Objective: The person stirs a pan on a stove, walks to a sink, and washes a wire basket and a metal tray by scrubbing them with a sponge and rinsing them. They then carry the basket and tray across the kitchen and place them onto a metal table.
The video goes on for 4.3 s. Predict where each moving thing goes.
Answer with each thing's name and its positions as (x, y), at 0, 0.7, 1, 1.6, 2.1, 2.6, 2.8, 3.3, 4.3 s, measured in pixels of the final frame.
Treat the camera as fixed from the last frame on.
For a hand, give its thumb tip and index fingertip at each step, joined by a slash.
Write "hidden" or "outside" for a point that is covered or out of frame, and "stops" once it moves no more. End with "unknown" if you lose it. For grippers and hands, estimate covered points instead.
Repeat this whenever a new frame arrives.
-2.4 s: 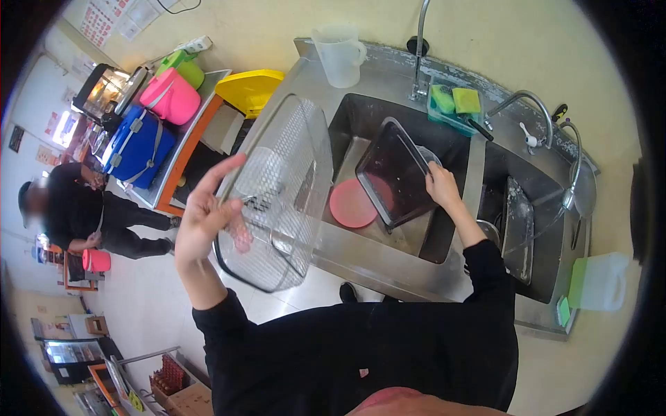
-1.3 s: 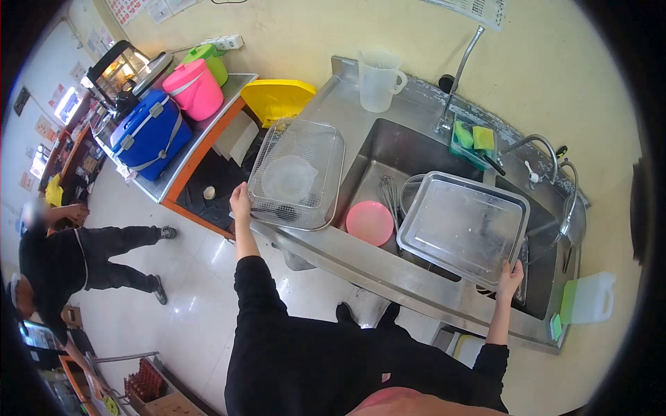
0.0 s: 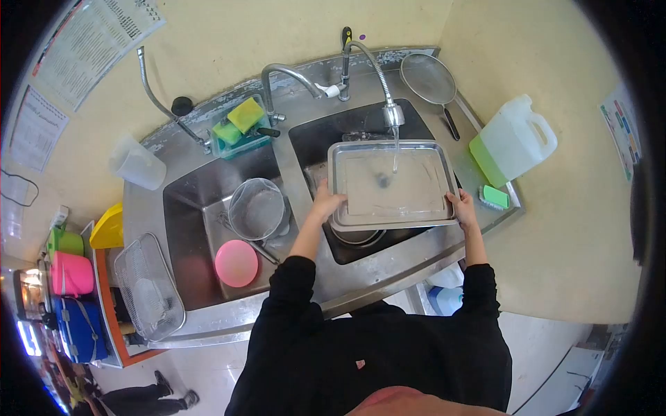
rectangular metal tray: (392, 185) (397, 177) (399, 182) (393, 185) (380, 182) (370, 168) (367, 163) (357, 168) (353, 184)
left hand: (343, 189)/(332, 180) (342, 175)/(346, 182) (343, 178)/(347, 189) (351, 191)/(349, 187) (345, 182)/(339, 182) (327, 167)/(330, 175) (325, 169)/(328, 178) (323, 174)/(326, 182) (323, 188)/(323, 191)
right hand: (448, 194)/(447, 193) (353, 189)/(347, 184) (353, 166)/(350, 164) (339, 173)/(340, 172) (364, 206)/(364, 206) (333, 178)/(327, 169) (358, 214)/(355, 211) (376, 200)/(377, 200) (377, 150)/(377, 145)

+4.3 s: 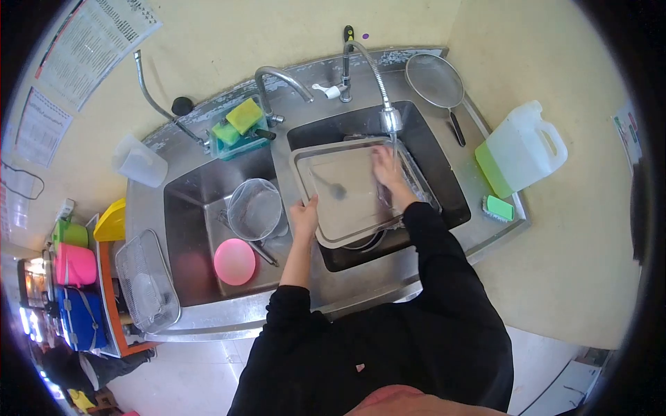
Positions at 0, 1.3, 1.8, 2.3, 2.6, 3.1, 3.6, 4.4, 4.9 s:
rectangular metal tray: (349, 190) (423, 171) (406, 182) (401, 189) (407, 189) (400, 186) (397, 184) (390, 182) (402, 187)
left hand: (316, 194)/(317, 196) (388, 191)/(365, 172) (408, 208)/(404, 175) (383, 172)/(375, 161) (377, 177)/(375, 166) (376, 178)/(375, 169) (384, 180)/(371, 163) (394, 208)/(389, 170) (344, 169)/(347, 174)
right hand: (376, 155)/(377, 150) (478, 177)/(487, 165) (460, 189)/(466, 183) (454, 199)/(458, 189) (457, 200)/(460, 188) (453, 199)/(455, 188) (451, 195)/(455, 184) (443, 196)/(446, 184) (462, 200)/(467, 191)

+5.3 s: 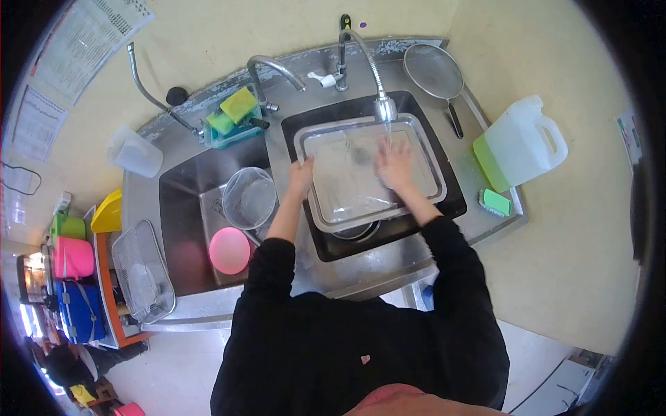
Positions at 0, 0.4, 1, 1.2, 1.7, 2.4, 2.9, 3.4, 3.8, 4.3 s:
rectangular metal tray: (368, 171) (360, 177) (412, 163) (430, 171) (377, 179) (367, 180) (362, 179) (353, 182) (346, 201) (253, 217)
left hand: (312, 156)/(315, 161) (308, 168)/(314, 171) (321, 180)/(327, 182) (351, 187)/(359, 187) (314, 166)/(329, 167) (310, 162)/(326, 163) (308, 160)/(323, 162) (308, 156)/(323, 160) (282, 179)/(299, 181) (182, 239)/(200, 230)
right hand: (379, 157)/(383, 142) (343, 226)/(336, 216) (484, 214)/(500, 187) (501, 217)/(507, 202) (441, 185)/(452, 179) (319, 168)/(313, 151) (339, 164)/(340, 148) (349, 148)/(348, 136) (384, 158)/(389, 153) (314, 83)/(310, 71)

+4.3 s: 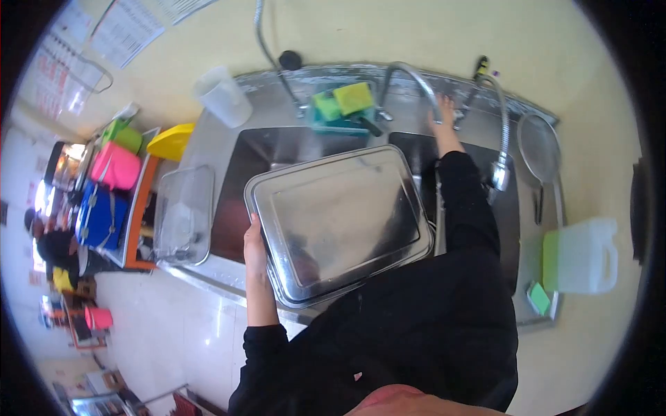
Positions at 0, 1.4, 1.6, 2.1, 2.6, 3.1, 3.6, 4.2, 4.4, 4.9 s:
rectangular metal tray: (337, 224) (249, 245) (238, 241) (223, 215) (232, 227) (246, 222) (269, 202) (289, 244) (294, 243) (255, 180)
left hand: (253, 214)/(275, 212) (192, 242)/(217, 235) (186, 236)/(211, 233) (170, 218)/(193, 210) (190, 213)/(213, 217) (176, 241)/(199, 231) (161, 262)/(170, 260) (155, 248)/(171, 262) (155, 246)/(172, 264) (150, 246)/(166, 251)
right hand: (434, 111)/(435, 97) (214, 241)/(201, 231) (222, 259)/(209, 253) (192, 229)/(175, 221) (244, 283)/(227, 275) (333, 176)/(330, 179) (320, 193)/(335, 192) (329, 249)/(352, 250) (332, 246)/(353, 248) (294, 191)/(296, 191)

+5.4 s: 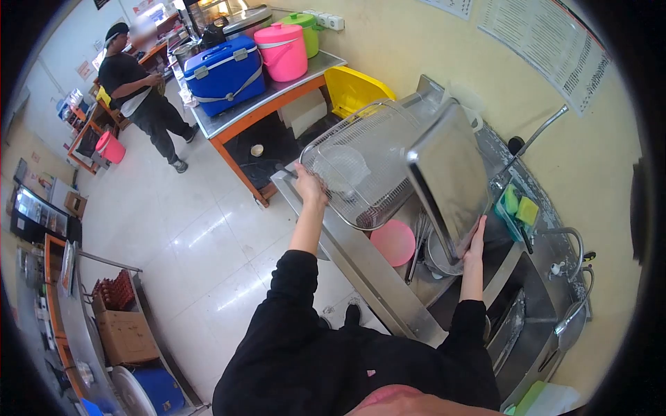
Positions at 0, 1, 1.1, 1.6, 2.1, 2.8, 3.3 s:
wire mesh basket: (362, 164) (209, 271) (181, 300) (153, 374) (112, 368) (83, 368) (68, 342)
rectangular metal tray: (451, 181) (356, 179) (310, 180) (177, 272) (147, 302) (71, 310) (74, 318)
left hand: (295, 162)/(312, 173) (153, 293)/(172, 303) (141, 323)/(157, 332) (150, 402)/(159, 401) (125, 406)/(127, 400) (101, 403)/(98, 395) (83, 371)/(81, 364)
right hand: (487, 217)/(472, 213) (424, 204)/(415, 199) (395, 205)/(398, 194) (170, 267)/(175, 253) (141, 294)/(142, 280) (66, 290)/(73, 295) (72, 301)/(79, 308)

